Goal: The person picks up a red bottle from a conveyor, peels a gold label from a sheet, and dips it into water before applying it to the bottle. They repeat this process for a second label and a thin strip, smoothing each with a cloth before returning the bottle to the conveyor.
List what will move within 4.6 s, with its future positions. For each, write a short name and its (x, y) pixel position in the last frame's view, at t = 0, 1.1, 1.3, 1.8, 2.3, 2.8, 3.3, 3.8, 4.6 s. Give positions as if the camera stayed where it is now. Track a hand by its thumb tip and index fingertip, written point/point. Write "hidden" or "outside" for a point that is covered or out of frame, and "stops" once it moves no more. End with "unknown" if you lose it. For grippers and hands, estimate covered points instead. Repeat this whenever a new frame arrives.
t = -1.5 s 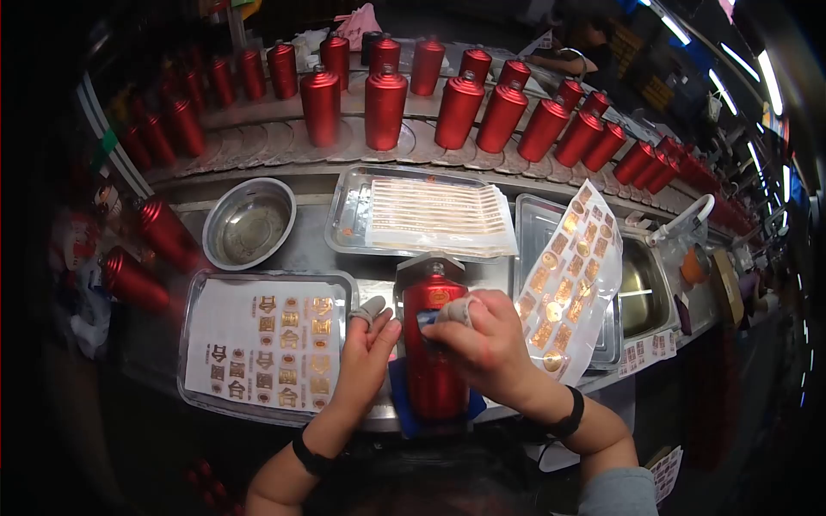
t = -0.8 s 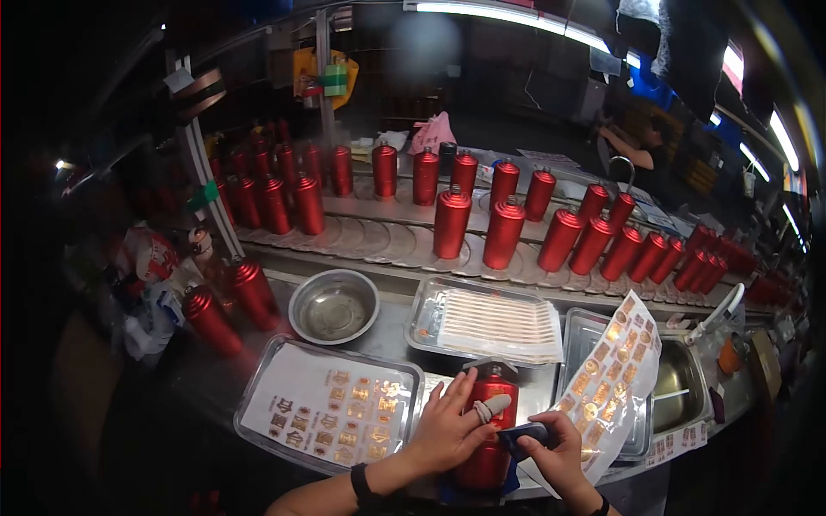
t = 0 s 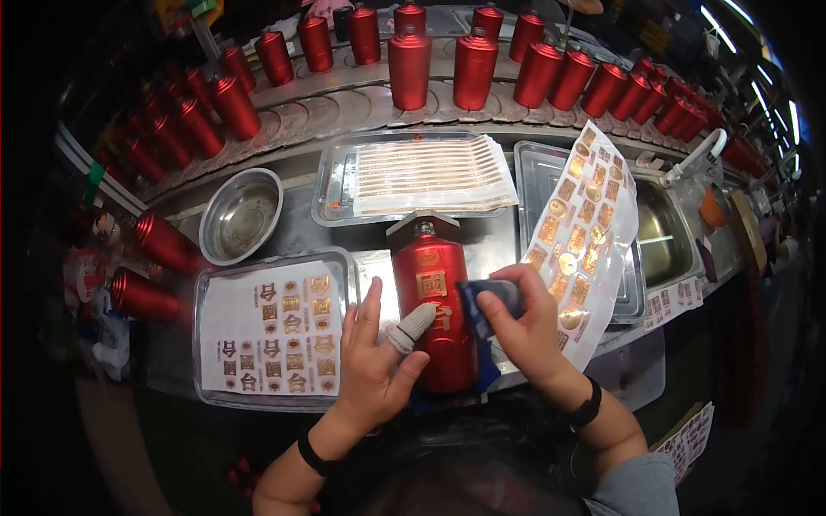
blue scraper: (490, 299) (494, 329) (475, 333) (448, 258) (423, 333) (470, 362) (498, 298) (519, 326) (603, 318)
left hand: (429, 355)/(429, 313) (431, 327)/(436, 291) (429, 302)/(433, 266) (394, 341)/(397, 306) (382, 343)/(378, 308) (423, 328)/(390, 281) (426, 334)/(394, 281) (467, 368)/(479, 335) (407, 366)/(377, 316)
right hand: (486, 297)/(498, 282) (486, 341)/(492, 317) (467, 342)/(471, 315) (447, 264)/(451, 239) (443, 364)/(422, 354) (476, 372)/(469, 358) (492, 307)/(497, 291) (514, 333)/(518, 310) (604, 282)/(599, 291)

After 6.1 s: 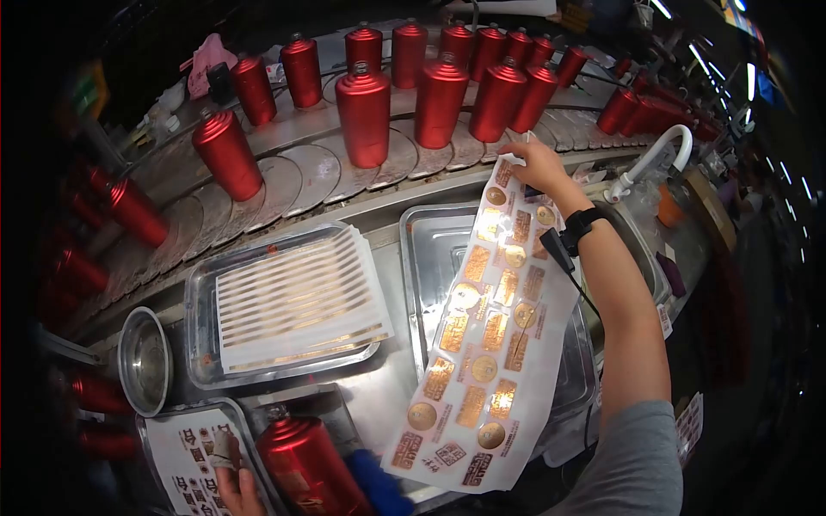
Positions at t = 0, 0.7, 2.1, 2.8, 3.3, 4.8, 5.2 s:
blue scraper: (532, 191) hidden (640, 285) hidden hidden outside outside
gold label strip with round seal: (497, 196) (496, 195) (602, 263) (596, 259) (625, 279) (345, 500) (349, 497)
left hand: (244, 469)/(226, 441) (250, 466)/(237, 443) (254, 479)/(246, 456) (241, 482)/(228, 455) (245, 503)/(219, 465) outside/(262, 489) (284, 515)/(265, 484)
right hand: (517, 169)/(502, 151) (513, 164)/(514, 159) (633, 271)/(637, 265) (606, 278)/(618, 270) (652, 258)/(655, 255) (389, 511)/(393, 505) (388, 503)/(393, 498)

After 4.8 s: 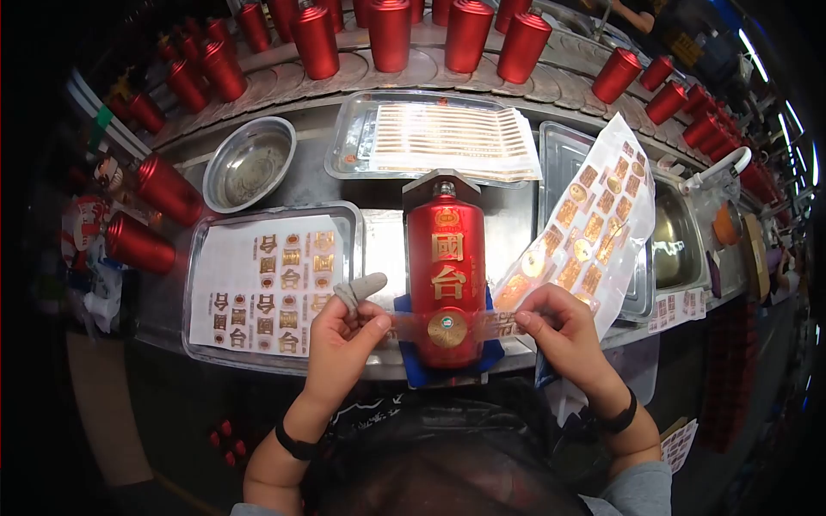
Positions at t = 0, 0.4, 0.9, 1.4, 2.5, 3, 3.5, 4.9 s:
left hand: (388, 320)/(380, 282) (392, 317)/(384, 278) (389, 312)/(385, 277) (445, 384)/(407, 270) (436, 317)/(404, 256) (434, 318)/(402, 255) (419, 315)/(401, 261) (448, 332)/(408, 263)
right hand: (519, 317)/(521, 315) (517, 313)/(519, 312) (507, 309)/(509, 308) (480, 319)/(492, 290) (471, 313)/(483, 286) (474, 308)/(483, 279) (474, 320)/(483, 287) (463, 323)/(482, 289)

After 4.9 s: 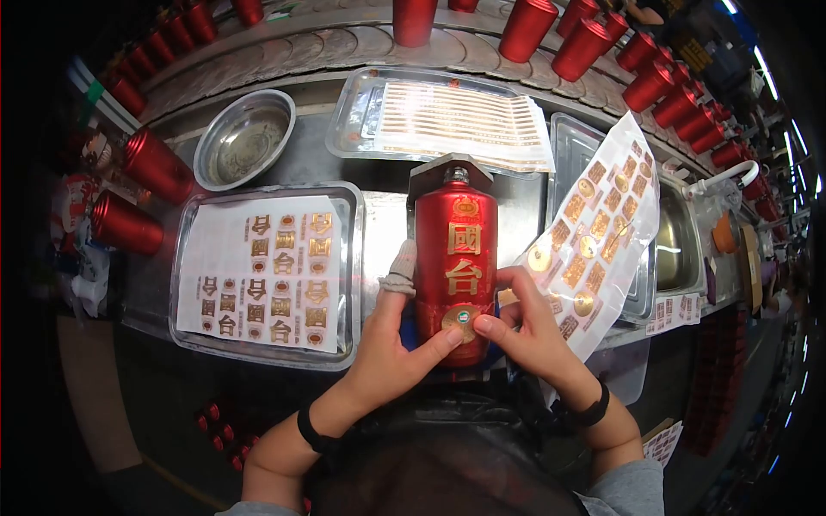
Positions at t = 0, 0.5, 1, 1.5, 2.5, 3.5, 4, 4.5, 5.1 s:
red bottle with gold characters: (456, 268) (456, 272) (456, 277) (456, 274) (460, 279) (452, 277) (453, 278) (452, 277) (452, 289)
blue scraper: hidden hidden hidden hidden hidden (474, 341) (495, 328) (527, 368) (476, 361)
left hand: (457, 331)/(415, 254) (461, 310)/(417, 236) (451, 338)/(411, 263) (419, 336)/(403, 275) (453, 346)/(414, 271) (445, 356)/(410, 276) (446, 356)/(408, 275) (457, 365)/(478, 325) (420, 392)/(420, 345)
right hand: (473, 321)/(491, 285) (475, 306)/(490, 282) (480, 339)/(496, 307) (494, 331)/(496, 321) (482, 343)/(498, 327) (471, 343)/(478, 320) (487, 330)/(497, 313) (511, 375)/(522, 364) (485, 389)/(475, 380)

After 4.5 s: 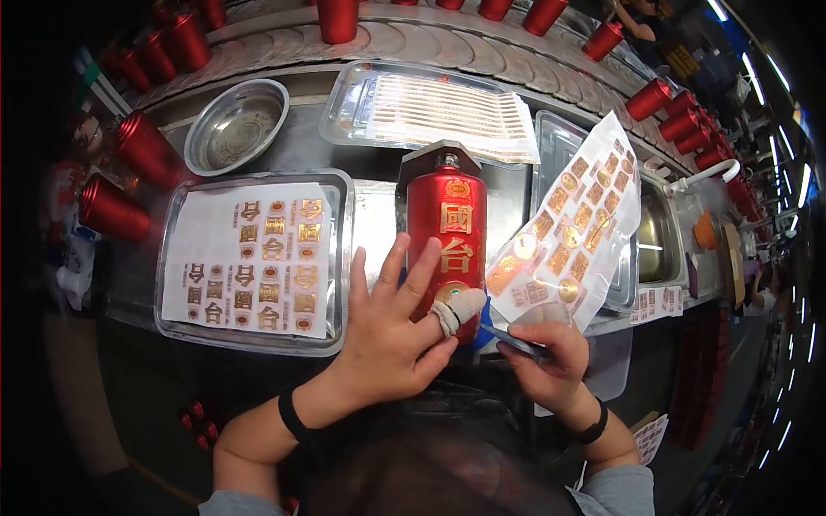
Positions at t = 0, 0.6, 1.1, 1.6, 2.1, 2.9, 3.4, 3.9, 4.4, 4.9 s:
red bottle with gold characters: (445, 248) (445, 260) (451, 256) (465, 251) (456, 251) (444, 247) (444, 250) (441, 250) (435, 251) (433, 253)
blue scraper: (519, 343) (470, 332) (477, 363) (488, 432) (495, 353) hidden hidden hidden (458, 339) (432, 331)
gold label strip with round seal: (450, 295) (453, 306) (457, 304) (484, 297) (465, 301) (451, 299) (453, 298) (451, 298) (446, 298) (441, 301)
left hand: (449, 342)/(470, 300) (411, 373)/(412, 323) (437, 345)/(408, 249) (461, 348)/(431, 242) (449, 291)/(406, 235) (431, 295)/(403, 233) (439, 299)/(405, 232) (438, 299)/(405, 232) (427, 297)/(403, 234) (407, 294)/(402, 240)
right hand: (503, 352)/(515, 339) (480, 363)/(471, 349) (478, 374)/(481, 349) (457, 417)/(429, 413) (478, 300)/(488, 292) (471, 304)/(486, 287) (465, 304)/(486, 287) (472, 299)/(485, 288) (451, 347)/(452, 331) (430, 371)/(406, 359)

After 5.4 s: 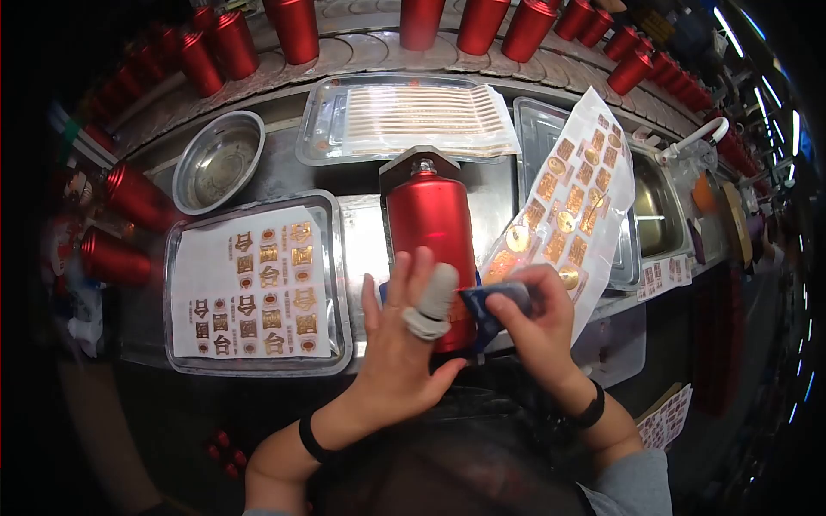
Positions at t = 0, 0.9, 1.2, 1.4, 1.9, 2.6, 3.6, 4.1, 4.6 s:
blue scraper: (494, 306) (492, 337) (490, 337) (492, 338) (494, 342) hidden (497, 341) stops
gold label strip with round seal: (457, 310) (447, 306) (448, 306) (448, 307) (441, 306) (439, 307) (444, 306) (449, 307) (441, 308)
left hand: (455, 357)/(441, 270) (437, 312)/(383, 247) (446, 311)/(386, 248) (443, 308)/(386, 248) (450, 312)/(389, 247) (440, 338)/(387, 255) (431, 316)/(385, 245) (440, 301)/(393, 243) (410, 295)/(384, 245)
right hand: (495, 297)/(512, 285) (480, 301)/(480, 296) (479, 302)/(481, 296) (478, 300)/(480, 297) (469, 302)/(481, 297) (470, 308)/(481, 296) (483, 295)/(473, 284) (469, 302)/(475, 291) (475, 300)/(477, 287)

